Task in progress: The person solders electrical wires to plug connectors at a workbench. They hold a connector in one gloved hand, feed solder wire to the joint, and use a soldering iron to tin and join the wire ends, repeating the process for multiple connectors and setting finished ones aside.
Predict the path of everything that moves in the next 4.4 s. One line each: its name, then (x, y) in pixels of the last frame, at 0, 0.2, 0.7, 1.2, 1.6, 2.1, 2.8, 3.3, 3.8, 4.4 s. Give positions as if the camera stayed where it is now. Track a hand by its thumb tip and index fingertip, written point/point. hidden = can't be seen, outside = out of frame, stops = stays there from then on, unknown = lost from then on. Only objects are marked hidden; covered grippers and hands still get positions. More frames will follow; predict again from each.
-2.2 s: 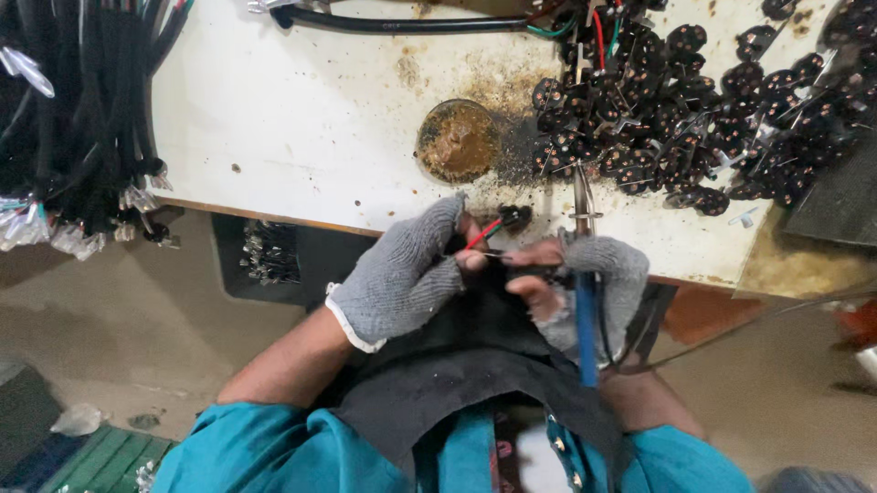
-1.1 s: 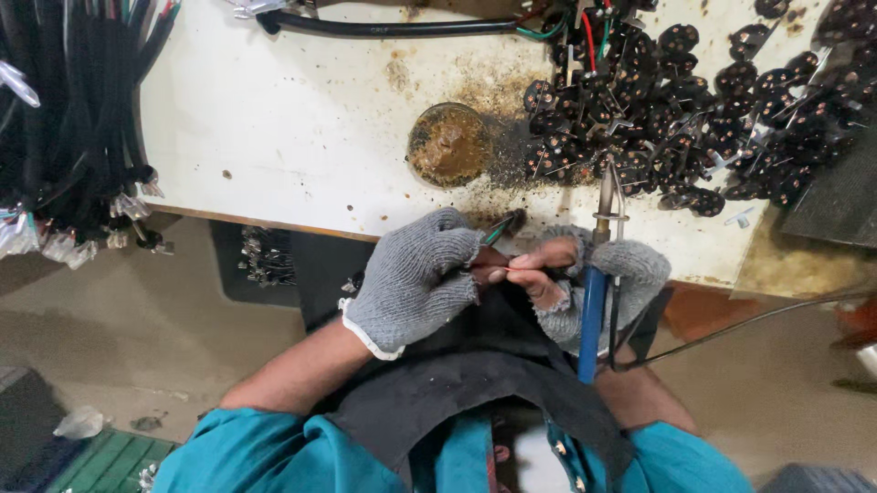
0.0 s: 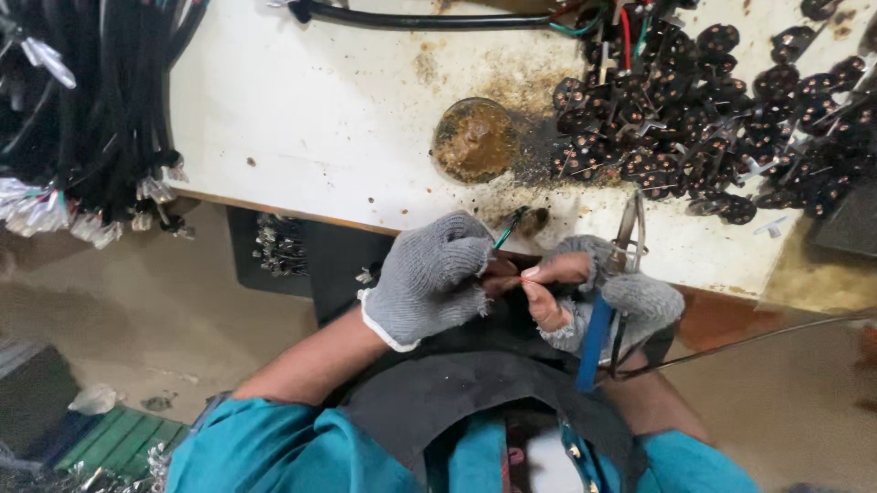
blue-handled soldering iron: (608, 290) (616, 310) (610, 269) (605, 287) (565, 269) (573, 257) (573, 258) (573, 258) (569, 317) (560, 321)
black cable with round connector: (493, 257) (451, 271) (399, 151) (479, 274) (497, 259) (503, 235) (506, 235) (510, 236) stops
left hand: (500, 294)/(495, 275) (472, 262)/(446, 264) (431, 172)/(411, 176) (491, 314)/(476, 305) (484, 293)/(483, 266) (499, 251)/(490, 233) (501, 242)/(498, 233) (508, 247)/(501, 230) (507, 243)/(501, 233) (503, 252)/(509, 226)
right hand: (539, 296)/(533, 280) (539, 292)/(544, 278) (543, 247)/(553, 236) (516, 271)/(536, 239) (528, 263)/(536, 251) (526, 247)/(534, 243) (531, 244)/(532, 226) (522, 248)/(531, 224) (538, 307)/(559, 309) (532, 311)/(545, 311)

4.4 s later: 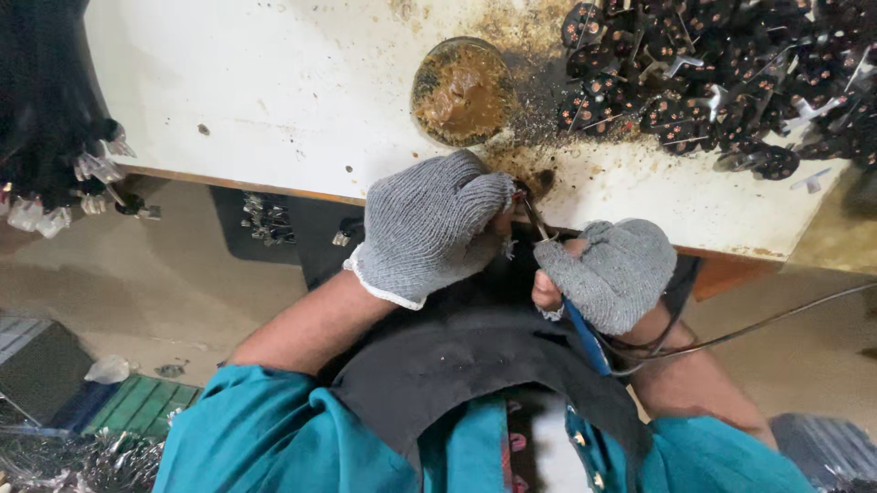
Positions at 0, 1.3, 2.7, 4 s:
blue-handled soldering iron: (565, 285) (567, 286) (643, 234) (616, 208)
right hand: (534, 276)/(548, 274) (542, 285)/(546, 273) (564, 196)/(576, 180) (562, 186)/(570, 192)

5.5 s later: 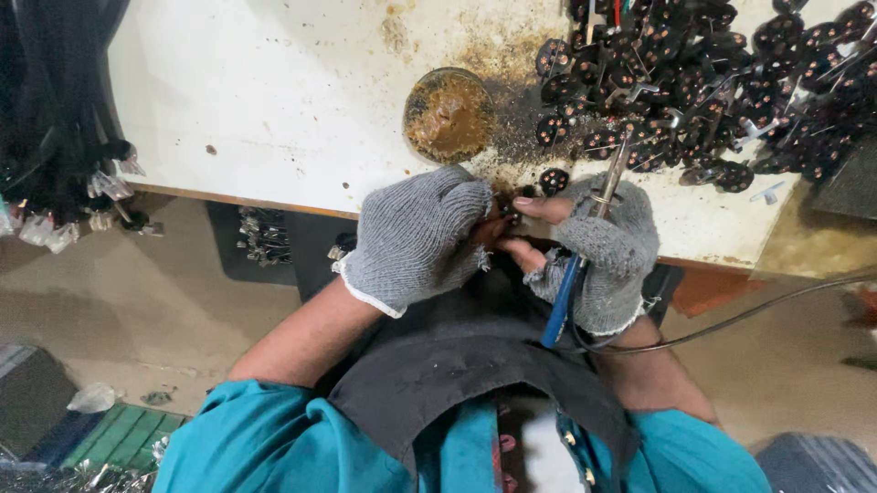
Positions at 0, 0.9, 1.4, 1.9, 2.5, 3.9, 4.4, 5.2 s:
blue-handled soldering iron: (589, 240) (569, 231) (582, 227) (614, 257) (611, 269) (614, 244) (606, 268) (597, 222)
black cable with red and green wires: hidden hidden hidden (102, 256) (496, 261) (465, 240) (476, 266) (359, 168)
round black plug connector: (554, 181) (554, 181) (554, 181) (554, 181) (554, 181) (554, 181) (554, 181) (524, 192)
left hand: (487, 230)/(476, 212) (481, 162)/(500, 120) outside (220, 218)/(203, 168) (495, 275)/(489, 254) (491, 254)/(484, 234) (490, 281)/(472, 258) (411, 158)/(385, 165)
right hand: (503, 237)/(525, 212) (546, 205)/(535, 189) (537, 196)/(539, 172) (538, 240)/(567, 196) (517, 268)/(525, 256) (540, 246)/(537, 215) (522, 260)/(530, 250) (526, 208)/(545, 198)

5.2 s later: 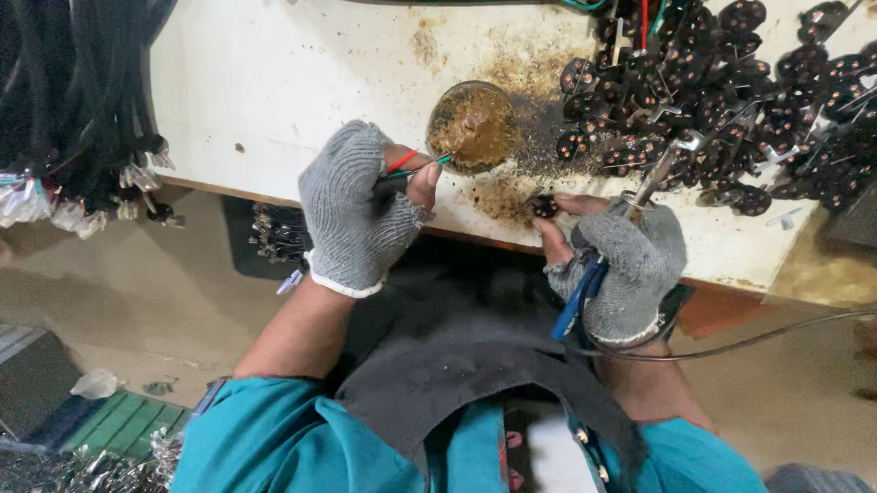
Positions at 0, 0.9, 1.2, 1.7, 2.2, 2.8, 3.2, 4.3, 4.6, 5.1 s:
blue-handled soldering iron: (614, 240) (587, 298) (583, 300) (563, 306) (560, 305) (564, 304) (561, 303) (591, 254) (646, 280) (616, 277)
black cable with red and green wires: (384, 174) (476, 239) (482, 240) (487, 243) (488, 242) (488, 240) (488, 240) (491, 241) (492, 244) (505, 248)
round black plug connector: (544, 205) (516, 217) (517, 217) (516, 218) (516, 215) (517, 215) (518, 214) (517, 218) (518, 207) (524, 210)
left hand: (434, 167)/(409, 172) (496, 257)/(482, 226) (498, 255)/(491, 217) (500, 254)/(496, 219) (505, 251)/(497, 218) (506, 252)/(496, 218) (504, 248)/(496, 216) (502, 256)/(503, 209) (495, 257)/(489, 241) (494, 269)/(494, 247)
right hand: (543, 221)/(563, 212) (542, 306)/(564, 262) (542, 294)/(560, 273) (536, 294)/(547, 293) (531, 285)/(546, 299) (536, 297)/(543, 290) (532, 290)/(547, 299) (540, 228)/(539, 218) (547, 248)/(556, 231) (535, 256)/(544, 254)

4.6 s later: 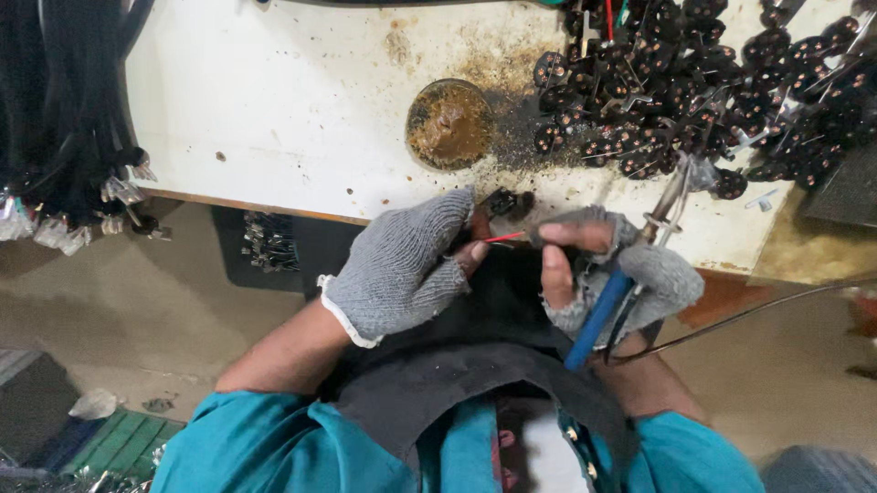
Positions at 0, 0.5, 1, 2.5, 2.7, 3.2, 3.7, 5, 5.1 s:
blue-handled soldering iron: (630, 268) (601, 267) (604, 258) (602, 256) (597, 271) (560, 237) (560, 242) (539, 296) (541, 300)
black cable with red and green wires: (477, 241) (490, 244) (485, 251) (404, 252) (453, 265) (475, 229) (484, 224) stops
round black plug connector: (500, 203) (507, 205) (505, 201) (440, 204) (502, 240) (491, 214) stops
left hand: (480, 254)/(474, 238) (480, 265)/(479, 244) (493, 279)/(494, 238) (432, 265)/(412, 259) (478, 296)/(464, 287) (478, 249)/(468, 228) (483, 229)/(474, 218) (487, 229)/(484, 218) (489, 227)/(483, 218)
right hand: (533, 242)/(540, 225) (521, 251)/(529, 248) (519, 265)/(533, 254) (523, 241)/(539, 218) (504, 259)/(525, 220) (510, 225)/(520, 223) (514, 226)/(521, 214) (513, 288)/(526, 288) (515, 281)/(530, 299)

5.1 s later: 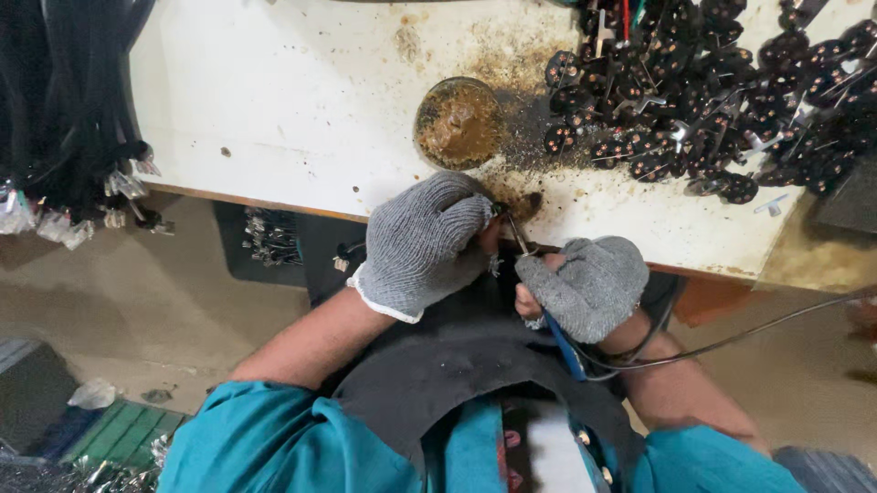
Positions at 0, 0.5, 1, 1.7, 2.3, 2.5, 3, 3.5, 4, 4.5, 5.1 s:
blue-handled soldering iron: (544, 299) (546, 296) (563, 301) (551, 296) (585, 280) (664, 243) (612, 233) (567, 233) (542, 249) (614, 264) (578, 261)
left hand: (494, 225)/(489, 217) (493, 232)/(490, 216) (495, 230)/(488, 214) (498, 230)/(491, 215) (491, 236)/(489, 214) (492, 229)/(492, 209) (492, 232)/(487, 216) (493, 231)/(486, 215) (495, 234)/(488, 216) (491, 234)/(483, 219) (483, 239)/(480, 212)
right hand: (518, 279)/(533, 298) (521, 282)/(530, 283) (531, 293)/(538, 267) (527, 290)/(541, 303) (542, 274)/(566, 253) (602, 239)/(605, 214) (556, 215)/(556, 205) (543, 212)/(541, 207) (514, 237)/(534, 218) (546, 232)/(545, 216) (523, 232)/(514, 215)

